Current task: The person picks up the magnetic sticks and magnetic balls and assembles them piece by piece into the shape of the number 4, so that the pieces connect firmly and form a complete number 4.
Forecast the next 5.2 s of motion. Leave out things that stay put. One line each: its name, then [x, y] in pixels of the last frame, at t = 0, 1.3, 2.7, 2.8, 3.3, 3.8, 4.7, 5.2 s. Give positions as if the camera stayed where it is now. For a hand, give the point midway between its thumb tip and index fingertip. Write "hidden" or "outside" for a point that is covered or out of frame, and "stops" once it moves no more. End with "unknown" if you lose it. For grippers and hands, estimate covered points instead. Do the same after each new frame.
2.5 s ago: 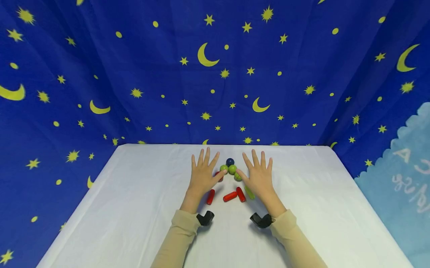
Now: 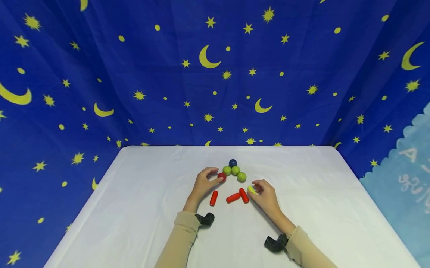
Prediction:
yellow-green magnetic stick: [253, 191] [256, 186] [242, 179] [242, 179] [239, 180] [237, 182] [233, 179] [234, 179]
left hand: [219, 175] [219, 177] [222, 180] [222, 180] [224, 181] [224, 182] [221, 179] [221, 179]
right hand: [248, 188] [250, 185] [238, 178] [238, 179] [236, 181] [234, 182] [239, 176] [240, 172]

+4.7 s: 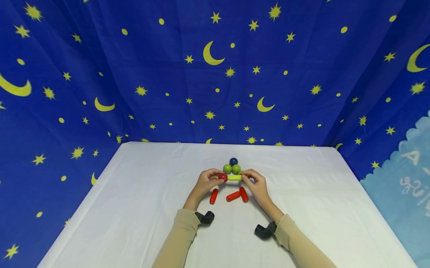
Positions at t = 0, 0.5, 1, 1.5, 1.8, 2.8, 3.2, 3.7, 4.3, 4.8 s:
red magnetic ball: [223, 177] [223, 177] [223, 177] [222, 177] [222, 177] [221, 175] [221, 175] [221, 175] [219, 170] [216, 166]
yellow-green magnetic stick: [234, 177] [235, 178] [234, 177] [234, 177] [234, 177] [232, 175] [232, 174] [233, 174] [231, 173] [225, 172]
green magnetic ball: [243, 177] [243, 177] [243, 175] [244, 175] [244, 175] [248, 171] [246, 172] [245, 173] [243, 175] [234, 179]
left hand: [222, 178] [222, 177] [222, 177] [222, 177] [222, 177] [220, 175] [220, 175] [220, 175] [217, 169] [214, 165]
right hand: [240, 175] [242, 171] [240, 174] [240, 176] [241, 176] [244, 171] [243, 172] [242, 173] [239, 175] [232, 180]

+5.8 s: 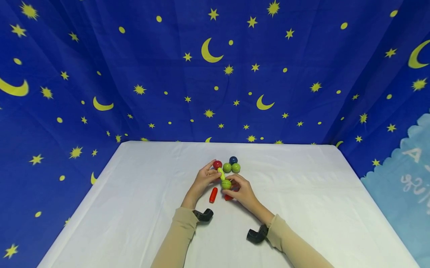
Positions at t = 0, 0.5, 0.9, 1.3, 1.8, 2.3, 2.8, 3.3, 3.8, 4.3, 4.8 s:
yellow-green magnetic stick: [222, 174] [217, 171] stops
green magnetic ball: [226, 185] [220, 182] [216, 179] stops
red magnetic stick: [214, 195] [214, 195] [214, 195] [212, 197] [213, 200] [215, 197] [220, 189] [226, 182] stops
right hand: [222, 186] [222, 185] [216, 193] [213, 196] [212, 200] [212, 199] [218, 191] [224, 184] stops

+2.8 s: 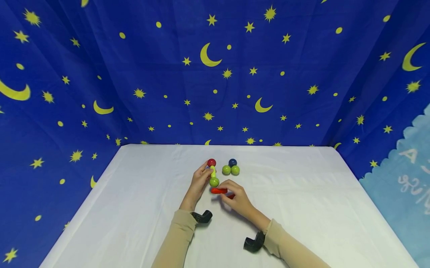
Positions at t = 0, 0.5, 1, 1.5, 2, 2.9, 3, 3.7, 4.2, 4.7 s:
red magnetic stick: [219, 191] [226, 184] [227, 183] [227, 183] [227, 183] [225, 184] stops
right hand: [217, 193] [224, 185] stops

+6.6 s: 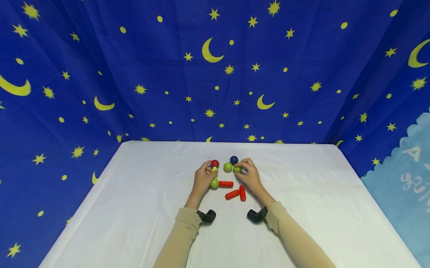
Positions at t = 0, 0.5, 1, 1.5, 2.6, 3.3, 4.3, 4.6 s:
green magnetic ball: [237, 169] [238, 169] [238, 171] [236, 177] [237, 182] stops
right hand: [234, 170] [235, 170] [234, 172] [233, 178] [234, 182] [233, 184] [235, 186] [234, 189]

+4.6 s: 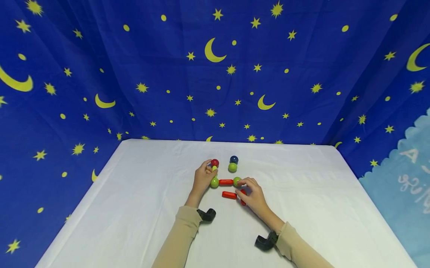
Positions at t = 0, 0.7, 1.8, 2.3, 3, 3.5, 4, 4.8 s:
red magnetic stick: [243, 198] [244, 198] [248, 183] [249, 174] [244, 172] [243, 173] stops
right hand: [235, 188] [235, 198] [243, 184] [243, 174] [239, 171] [238, 173] stops

